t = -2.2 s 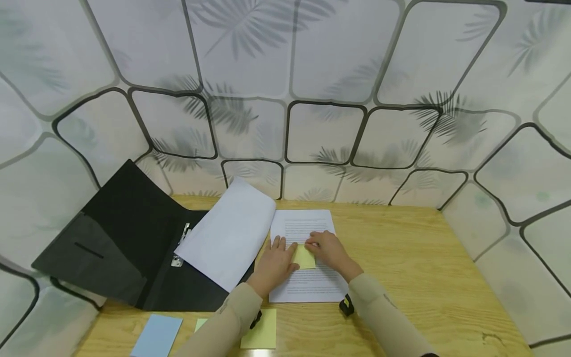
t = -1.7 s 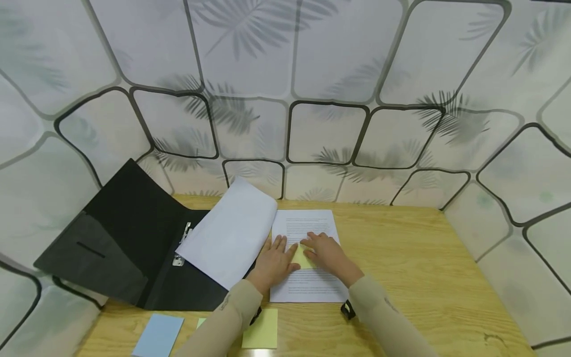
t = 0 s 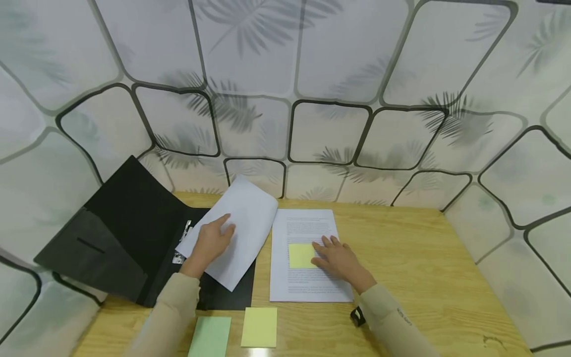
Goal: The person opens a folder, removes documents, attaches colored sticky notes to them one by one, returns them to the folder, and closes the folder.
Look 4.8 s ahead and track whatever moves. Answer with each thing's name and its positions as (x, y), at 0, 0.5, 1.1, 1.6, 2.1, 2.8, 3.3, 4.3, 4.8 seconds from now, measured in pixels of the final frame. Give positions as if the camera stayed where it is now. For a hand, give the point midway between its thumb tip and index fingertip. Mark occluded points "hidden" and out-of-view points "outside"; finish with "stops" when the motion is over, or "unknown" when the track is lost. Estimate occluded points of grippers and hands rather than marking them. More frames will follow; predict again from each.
left hand: (233, 219) (201, 227) (201, 229) (215, 218) (253, 226) (305, 244) (322, 246) (268, 244) (271, 246)
right hand: (313, 251) (313, 252) (313, 251) (313, 251) (314, 233) (310, 228) (332, 239) (339, 249) (338, 251)

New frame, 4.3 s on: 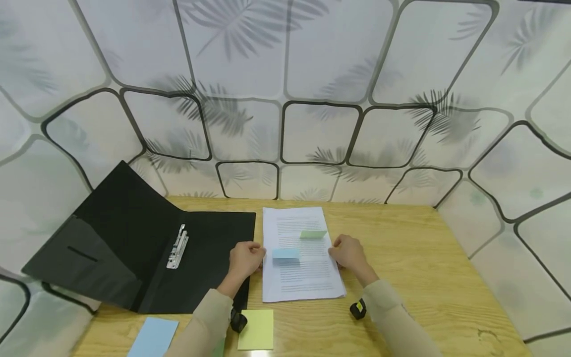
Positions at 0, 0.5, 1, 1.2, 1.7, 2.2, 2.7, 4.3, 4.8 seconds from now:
left hand: (263, 246) (266, 248) (268, 245) (268, 245) (265, 246) (262, 244) (261, 246) (92, 307) (98, 296)
right hand: (333, 248) (333, 250) (333, 251) (332, 251) (331, 235) (324, 240) (321, 240) (324, 238) (325, 234)

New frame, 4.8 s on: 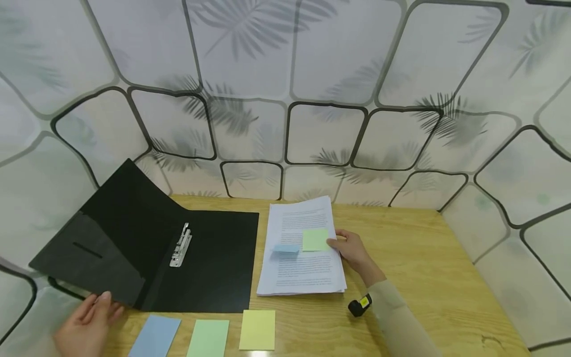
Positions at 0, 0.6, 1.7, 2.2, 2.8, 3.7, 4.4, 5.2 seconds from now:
black folder: (153, 251) (193, 246) (233, 250) (233, 251) (237, 251) stops
left hand: (101, 293) (151, 281) (200, 284) (194, 290) (202, 276) (251, 232) (259, 230) (253, 245)
right hand: (328, 236) (326, 233) (322, 237) (319, 239) (322, 237) (317, 248) stops

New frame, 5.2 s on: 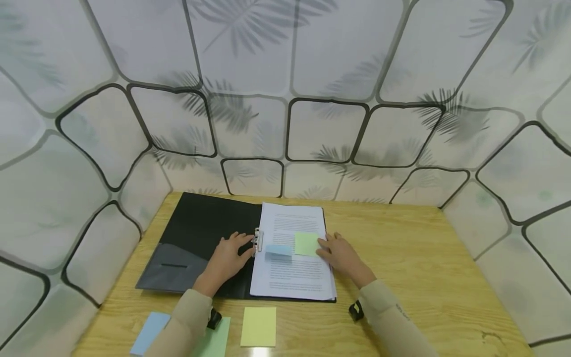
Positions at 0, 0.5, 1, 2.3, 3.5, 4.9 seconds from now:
black folder: (240, 250) (240, 250) (240, 250) (242, 249) (244, 247) (285, 243)
left hand: (254, 243) (255, 252) (256, 254) (183, 238) (172, 220) (301, 218)
right hand: (318, 245) (318, 245) (319, 245) (318, 246) (319, 246) (306, 199)

